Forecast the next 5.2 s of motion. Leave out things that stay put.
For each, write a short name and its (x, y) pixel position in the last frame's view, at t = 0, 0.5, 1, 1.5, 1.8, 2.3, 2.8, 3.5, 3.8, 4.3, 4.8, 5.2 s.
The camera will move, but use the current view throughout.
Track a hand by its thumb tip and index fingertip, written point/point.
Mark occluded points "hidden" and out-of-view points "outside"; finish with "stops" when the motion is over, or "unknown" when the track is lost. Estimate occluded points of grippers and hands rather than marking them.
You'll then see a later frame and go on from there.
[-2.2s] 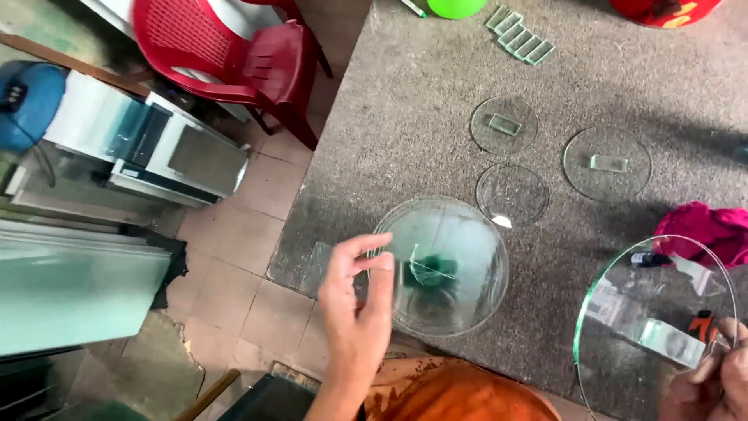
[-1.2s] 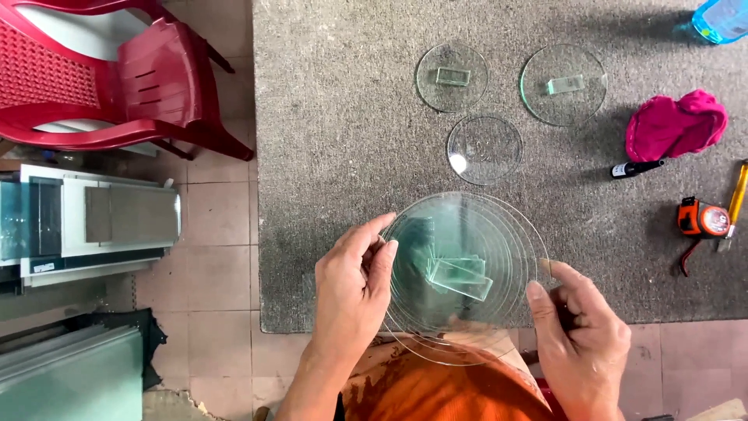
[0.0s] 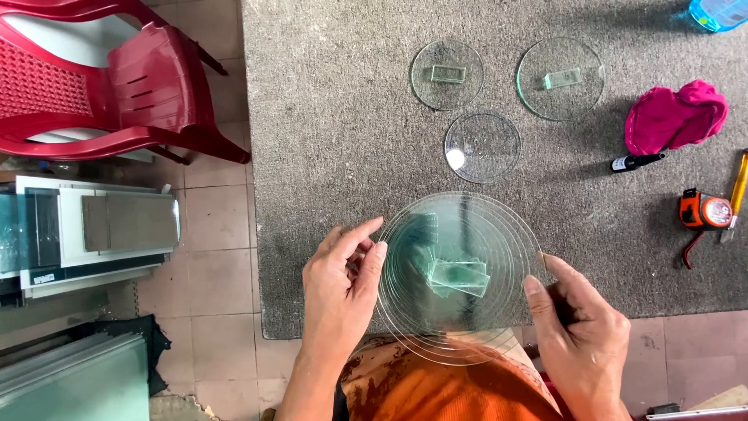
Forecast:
left hand: (382, 248)/(383, 221) (387, 255)/(382, 227) (359, 256)/(369, 216) (352, 268)/(389, 220) (361, 266)/(391, 219) (355, 270)/(388, 215) (350, 272)/(390, 213) (357, 271)/(393, 214) (353, 270)/(395, 211) (353, 263)/(397, 207) (336, 281)/(385, 220) (345, 266)/(389, 212)
right hand: (530, 285)/(541, 261) (532, 288)/(544, 259) (532, 287)/(542, 258) (536, 286)/(539, 261) (537, 287)/(539, 261) (554, 281)/(548, 256) (572, 284)/(546, 240) (561, 279)/(544, 240) (560, 281)/(544, 239) (552, 285)/(545, 242) (561, 282)/(539, 237) (543, 273)/(535, 230)

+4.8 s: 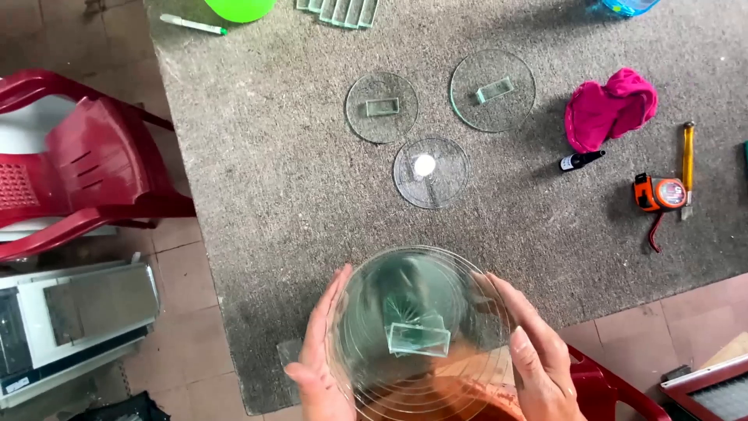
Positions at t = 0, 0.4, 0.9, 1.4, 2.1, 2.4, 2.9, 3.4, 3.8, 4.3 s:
left hand: (285, 373)/(337, 281) (287, 362)/(338, 274) (289, 361)/(338, 276) (291, 361)/(335, 276) (327, 312)/(296, 287) (330, 304)/(297, 283) (328, 301)/(297, 281) (331, 299)/(300, 280) (329, 303)/(298, 283) (331, 400)/(321, 366)
right hand: (515, 332)/(490, 276) (497, 322)/(486, 269) (494, 324)/(487, 272) (497, 323)/(488, 272) (520, 264)/(537, 240) (514, 264)/(533, 238) (517, 264)/(534, 235) (510, 262)/(534, 233) (512, 266)/(534, 237) (550, 266)/(533, 250)

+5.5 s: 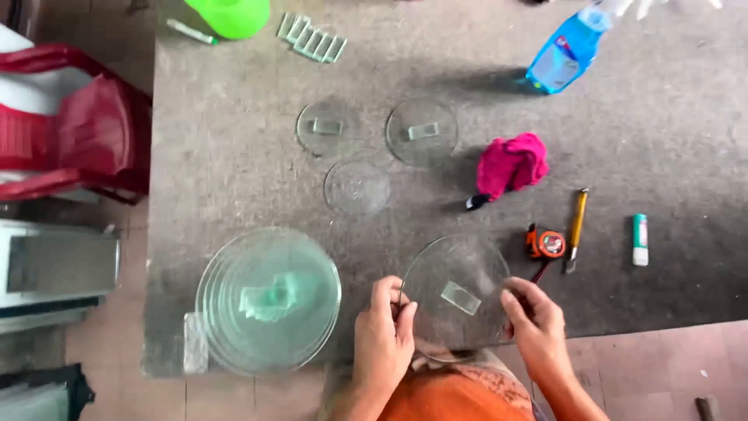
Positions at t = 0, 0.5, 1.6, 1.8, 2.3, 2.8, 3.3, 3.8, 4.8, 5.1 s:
large clear glass disc with a small glass block: (458, 298) (436, 279) (430, 278) stops
small black glue bottle: (476, 202) (476, 202) (420, 308) (395, 334) (306, 380) (281, 389) (280, 380) (261, 388) (254, 310) (260, 311)
black pointed bottle cap: hidden hidden (439, 282) (389, 314) (258, 383) (243, 388) (233, 384) (187, 397) (209, 290) (210, 290)
left hand: (404, 305)/(397, 287) (404, 295)/(388, 285) (158, 383)/(153, 340) (162, 377)/(154, 331) (216, 385)/(223, 376) (220, 374)/(209, 393) (194, 383)/(200, 389) (168, 392)/(200, 394) (211, 293)/(211, 295) (210, 293)/(210, 295)
right hand: (502, 293)/(496, 283) (482, 254)/(487, 232) (414, 328)/(434, 295) (394, 356)/(408, 319) (306, 395)/(313, 364) (290, 394)/(291, 368) (280, 397)/(294, 361) (265, 406)/(279, 368) (262, 311)/(271, 298) (267, 311)/(276, 296)

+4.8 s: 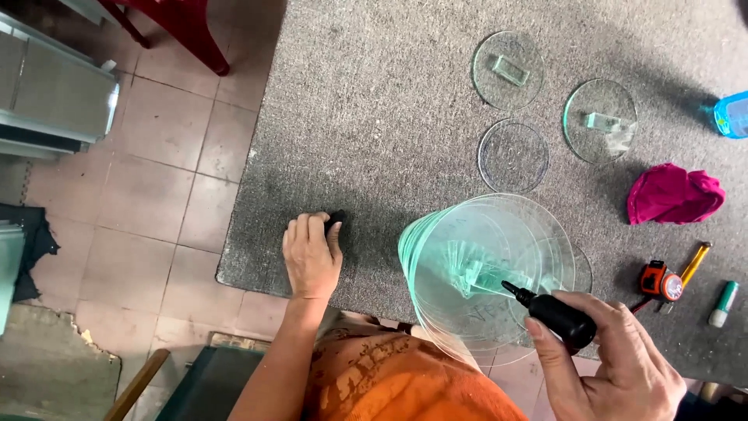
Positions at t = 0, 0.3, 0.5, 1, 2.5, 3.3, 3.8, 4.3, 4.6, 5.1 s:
small black glue bottle: (559, 318) (563, 320) (565, 321) (555, 316) (660, 349) hidden hidden outside outside (642, 257)
black pointed bottle cap: (335, 219) (338, 219) (339, 218) (337, 215) (312, 217) hidden hidden hidden hidden hidden
left hand: (336, 222)/(327, 222) (336, 223)/(327, 223) (335, 222)/(327, 222) (330, 222)/(327, 220) (305, 230)/(311, 229) outside unknown
right hand: (535, 311)/(558, 302) (538, 312)/(564, 301) (537, 311)/(561, 300) (532, 309)/(560, 299) (671, 373)/(650, 332) unknown

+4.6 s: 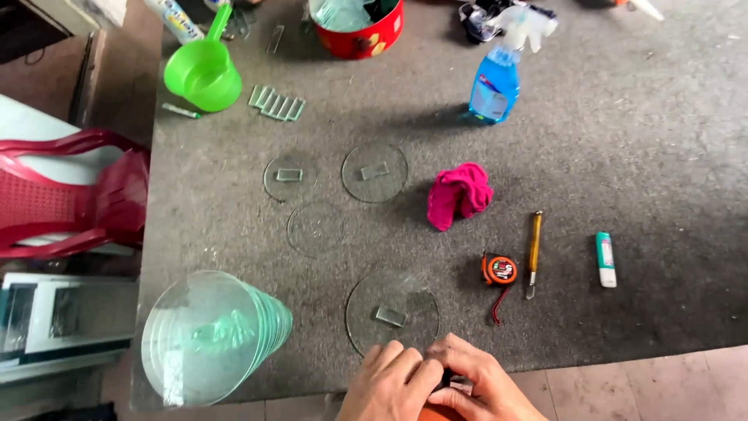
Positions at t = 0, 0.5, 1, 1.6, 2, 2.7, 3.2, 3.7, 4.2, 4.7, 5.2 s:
large clear glass disc with a small glass block: (392, 316) (392, 316) (399, 316) (324, 357) (197, 349) stops
small black glue bottle: (450, 379) (445, 255) (439, 261) stops
left hand: (426, 370)/(422, 380) (358, 332)/(348, 332) (360, 324)/(352, 324) (218, 389)/(233, 354) (110, 378)/(118, 346) (129, 367)/(135, 340) (128, 356)/(137, 329) (133, 345)/(143, 317) (136, 344)/(148, 317) (138, 344)/(153, 317) (137, 344)/(154, 316)
right hand: (427, 394)/(420, 381) (435, 261)/(447, 252) (440, 318)/(452, 301) (384, 315)/(384, 290) (250, 327)/(259, 312) (250, 327)/(266, 306) stops

